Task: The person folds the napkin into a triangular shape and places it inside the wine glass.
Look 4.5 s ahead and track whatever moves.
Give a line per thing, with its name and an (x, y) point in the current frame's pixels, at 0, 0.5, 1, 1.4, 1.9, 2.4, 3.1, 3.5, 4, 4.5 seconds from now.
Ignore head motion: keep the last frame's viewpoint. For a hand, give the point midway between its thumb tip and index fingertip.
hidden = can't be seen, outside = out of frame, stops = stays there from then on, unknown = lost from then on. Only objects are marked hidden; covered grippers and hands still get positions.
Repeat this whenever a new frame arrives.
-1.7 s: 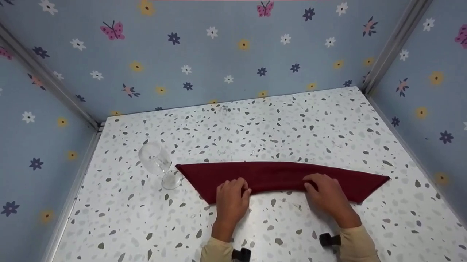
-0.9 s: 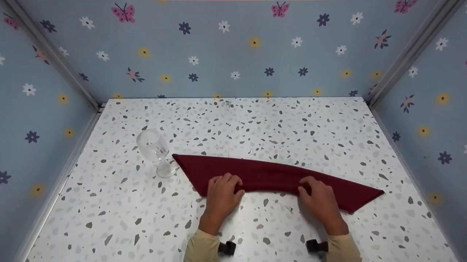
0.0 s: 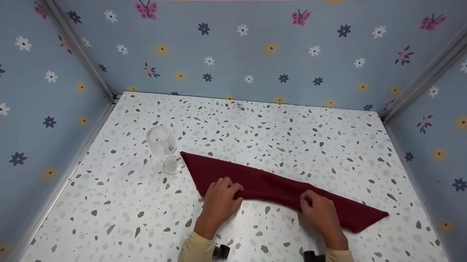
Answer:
right hand: (297, 196) (294, 192) (287, 194) (288, 191) (291, 193) (292, 196) (298, 197) (294, 198) (296, 196) (297, 196)

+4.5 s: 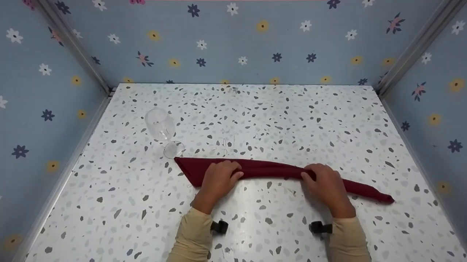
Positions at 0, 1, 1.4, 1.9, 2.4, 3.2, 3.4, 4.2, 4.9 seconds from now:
left hand: (237, 168) (231, 173) (229, 168) (231, 167) (231, 164) (240, 160) (246, 161) (257, 166) (263, 172)
right hand: (297, 169) (299, 167) (300, 166) (299, 166) (288, 168) (280, 167) (280, 166) (269, 171) (272, 174)

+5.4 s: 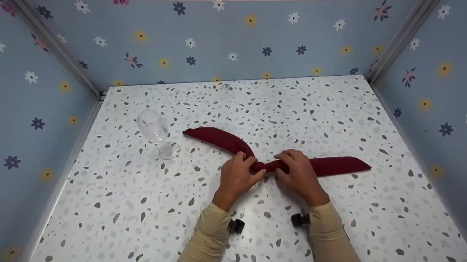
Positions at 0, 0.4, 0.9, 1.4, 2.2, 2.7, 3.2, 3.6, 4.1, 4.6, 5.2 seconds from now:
dark red cloth napkin: (264, 167) (259, 160) (255, 155) (258, 156) (268, 154) (274, 147) (279, 143) (281, 143) (285, 143) (287, 141) (296, 139)
left hand: (254, 163) (248, 156) (244, 152) (248, 155) (249, 161) (251, 163) (254, 164) (256, 165) (257, 167) (254, 168) (265, 157)
right hand: (270, 159) (278, 153) (281, 159) (279, 153) (277, 148) stops

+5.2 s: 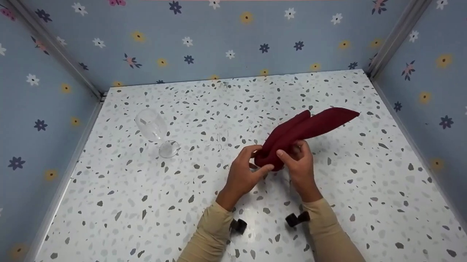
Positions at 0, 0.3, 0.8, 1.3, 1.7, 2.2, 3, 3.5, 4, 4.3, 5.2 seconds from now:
dark red cloth napkin: (293, 135) (294, 135) (293, 135) (298, 131) (299, 131) (301, 130) (303, 129) (299, 129) (297, 129) (296, 130) (294, 132)
left hand: (262, 154) (259, 150) (262, 158) (264, 163) (265, 161) (266, 160) (258, 159) (250, 155) (235, 151) (220, 146) (172, 140)

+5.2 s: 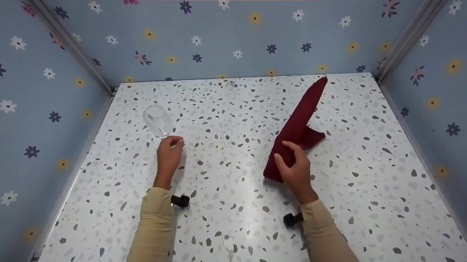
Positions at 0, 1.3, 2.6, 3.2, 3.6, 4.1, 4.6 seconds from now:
clear wine glass: (160, 126) (160, 126) (161, 124) (163, 126) (166, 128) (169, 128) (173, 129)
left hand: (178, 136) (164, 131) (156, 123) (158, 125) (161, 126) (165, 127) (170, 127)

